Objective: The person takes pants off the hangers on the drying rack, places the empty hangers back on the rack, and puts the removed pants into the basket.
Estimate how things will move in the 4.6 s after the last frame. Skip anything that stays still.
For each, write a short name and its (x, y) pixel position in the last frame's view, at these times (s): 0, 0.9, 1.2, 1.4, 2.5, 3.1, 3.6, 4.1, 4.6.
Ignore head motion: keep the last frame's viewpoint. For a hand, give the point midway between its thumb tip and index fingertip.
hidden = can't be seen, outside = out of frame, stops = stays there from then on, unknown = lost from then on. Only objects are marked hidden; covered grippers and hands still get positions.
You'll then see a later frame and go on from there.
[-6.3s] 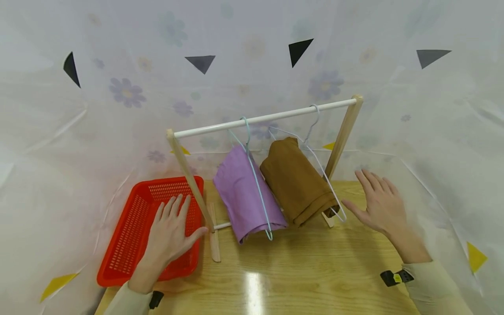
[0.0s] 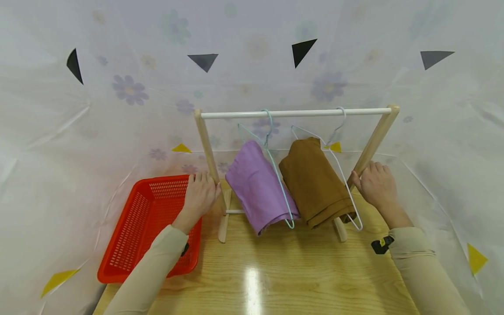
right hand: (364, 178) (365, 177) (365, 177) (366, 174) (381, 167) (356, 175) (327, 180) (299, 182) (285, 185)

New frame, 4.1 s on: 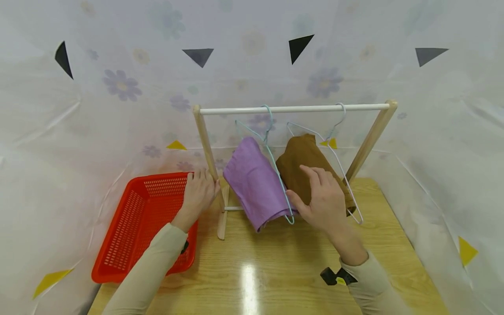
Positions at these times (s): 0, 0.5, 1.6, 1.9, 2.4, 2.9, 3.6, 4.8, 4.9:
folded purple pants: (256, 184) (256, 184) (256, 184) (253, 184) (254, 189) (256, 191) (258, 190) (262, 193) (262, 194)
right hand: (297, 179) (282, 182) (282, 187) (285, 186) (289, 183) (291, 181) (296, 178) (305, 186) (304, 188)

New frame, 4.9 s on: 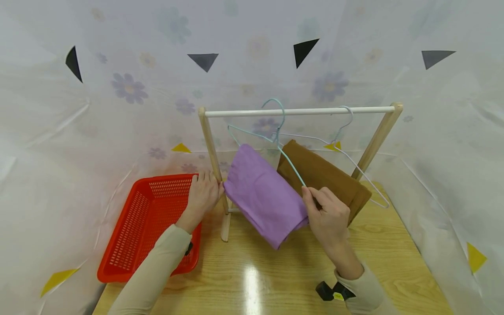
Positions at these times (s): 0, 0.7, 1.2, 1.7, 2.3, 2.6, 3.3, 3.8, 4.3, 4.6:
light teal wire hanger: (276, 144) (276, 153) (276, 158) (278, 160) stops
left hand: (219, 183) (219, 183) (219, 183) (219, 186) (219, 195) (222, 199) (235, 205) (243, 207) (249, 198) (251, 195)
right hand: (308, 190) (305, 201) (304, 207) (306, 210) (309, 209) (310, 210) (311, 210) (308, 211) stops

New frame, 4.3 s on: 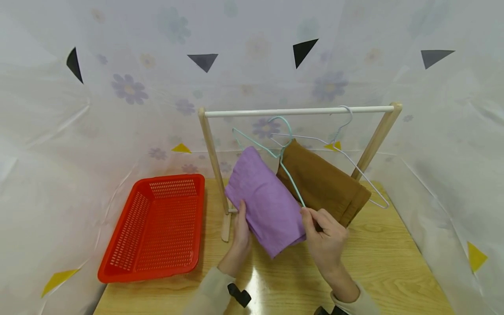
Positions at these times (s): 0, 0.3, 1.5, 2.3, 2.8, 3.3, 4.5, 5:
folded purple pants: (265, 202) (264, 202) (262, 204) (260, 203) (259, 202) (258, 203) (251, 205) (252, 206)
light teal wire hanger: (280, 158) (280, 158) (283, 158) (290, 157) (292, 158) (295, 158) (300, 159) (304, 157)
left hand: (249, 198) (250, 195) (250, 195) (248, 190) (247, 190) (244, 192) (232, 192) (235, 196)
right hand: (305, 211) (305, 211) (306, 210) (310, 208) (314, 208) (318, 207) (325, 206) (329, 203)

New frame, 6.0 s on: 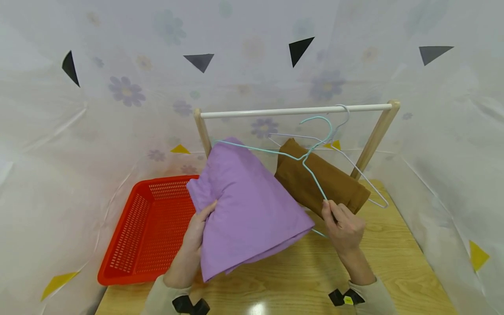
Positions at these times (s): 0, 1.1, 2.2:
folded purple pants: (244, 212) (232, 220) (208, 231)
left hand: (221, 201) (204, 208) (188, 213)

